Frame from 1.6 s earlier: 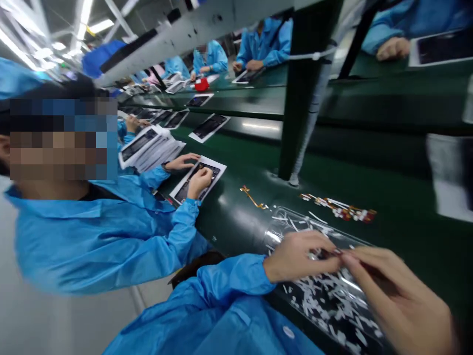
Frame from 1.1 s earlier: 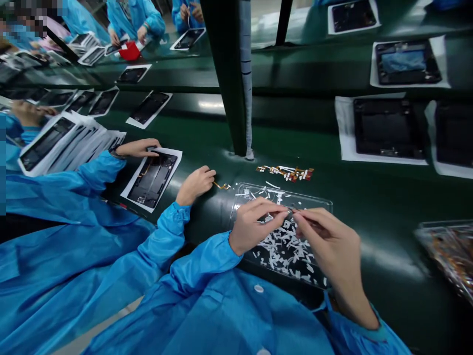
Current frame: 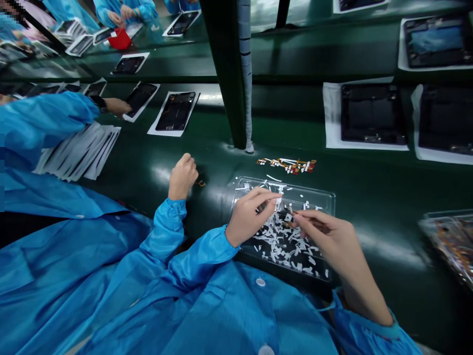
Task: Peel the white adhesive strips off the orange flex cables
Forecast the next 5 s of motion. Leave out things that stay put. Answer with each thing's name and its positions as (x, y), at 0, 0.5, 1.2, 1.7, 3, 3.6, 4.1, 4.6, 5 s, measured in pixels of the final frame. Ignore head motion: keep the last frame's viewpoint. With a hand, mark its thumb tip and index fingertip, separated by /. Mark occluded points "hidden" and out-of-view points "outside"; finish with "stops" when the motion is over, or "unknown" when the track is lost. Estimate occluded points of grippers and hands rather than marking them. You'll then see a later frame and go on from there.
orange flex cable: (290, 216) (291, 215) (295, 221) (292, 219) (303, 219) (291, 216) (298, 214) (294, 210) (289, 204)
left hand: (278, 203)/(283, 200) (288, 216)/(291, 214) (290, 220)/(292, 217) (281, 216)/(282, 216) (301, 221)/(298, 213) (278, 209)/(279, 211) (293, 218)/(295, 214) (295, 214)/(294, 215) (288, 208)/(288, 208)
right hand: (294, 218)/(290, 217) (295, 220)/(289, 221) (300, 224)/(294, 224) (301, 225)/(296, 226) (306, 225)/(303, 219) (304, 220)/(294, 220) (301, 222)/(300, 183) (296, 217)/(289, 187) (299, 211)/(290, 187)

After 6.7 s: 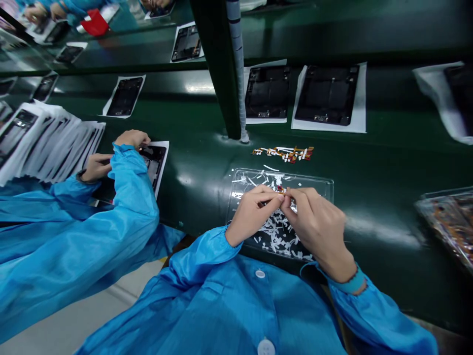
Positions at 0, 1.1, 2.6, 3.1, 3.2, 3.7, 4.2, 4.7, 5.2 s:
orange flex cable: (282, 191) (199, 167) stops
orange flex cable: hidden (276, 150) (299, 191) (297, 195) (296, 197) (296, 200) (298, 198) (297, 202) (299, 203)
left hand: (282, 198)/(288, 201) (187, 180)/(189, 185) (292, 191)/(293, 186) (291, 193)/(296, 190) (289, 192)/(296, 191) (291, 199)/(291, 197) (289, 200)/(292, 195) (291, 202)/(293, 201) (272, 194)/(272, 198)
right hand: (290, 200)/(286, 196) (279, 142)/(279, 143) (306, 193)/(304, 192) (301, 199)/(295, 199) (300, 200)/(294, 201) (301, 207)/(296, 205) (303, 200)/(300, 201) (299, 205)/(294, 203) (304, 205)/(300, 207)

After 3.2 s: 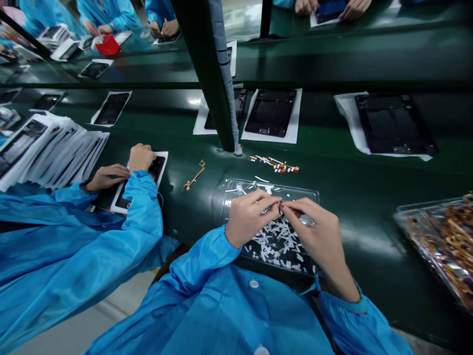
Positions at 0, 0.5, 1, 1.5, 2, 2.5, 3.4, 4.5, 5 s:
left hand: (275, 202)/(282, 201) (277, 209)/(278, 207) (274, 209)/(277, 205) (277, 211)/(279, 210) (261, 204)/(261, 207) (256, 193)/(263, 194) (275, 213)/(273, 210) (277, 213)/(279, 213) (278, 212)/(282, 210)
right hand: (284, 209)/(280, 210) (286, 216)/(283, 215) (288, 210)/(286, 210) (284, 214)/(281, 212) (289, 214)/(286, 216) (285, 222)/(283, 220) (277, 216)/(274, 216) (288, 221)/(280, 197) (289, 217)/(284, 212)

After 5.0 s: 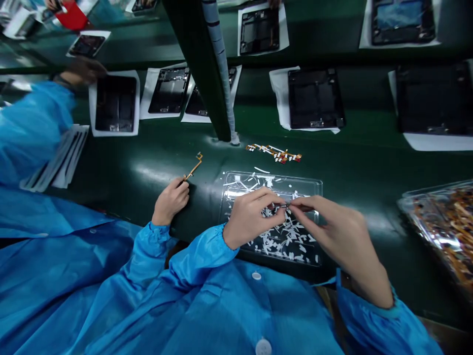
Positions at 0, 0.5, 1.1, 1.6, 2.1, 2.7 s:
orange flex cable: (287, 205) (286, 207) (286, 200) (279, 197) (194, 169) (174, 163)
left hand: (282, 207)/(286, 205) (285, 208)/(276, 212) (287, 205)/(288, 210) (275, 201)/(282, 202) (176, 175)/(180, 172) (199, 180)/(204, 174)
right hand: (295, 212)/(289, 207) (291, 209)/(290, 212) (290, 213)/(288, 204) (289, 199)/(288, 202) (271, 160)/(276, 160) (270, 150)/(270, 152)

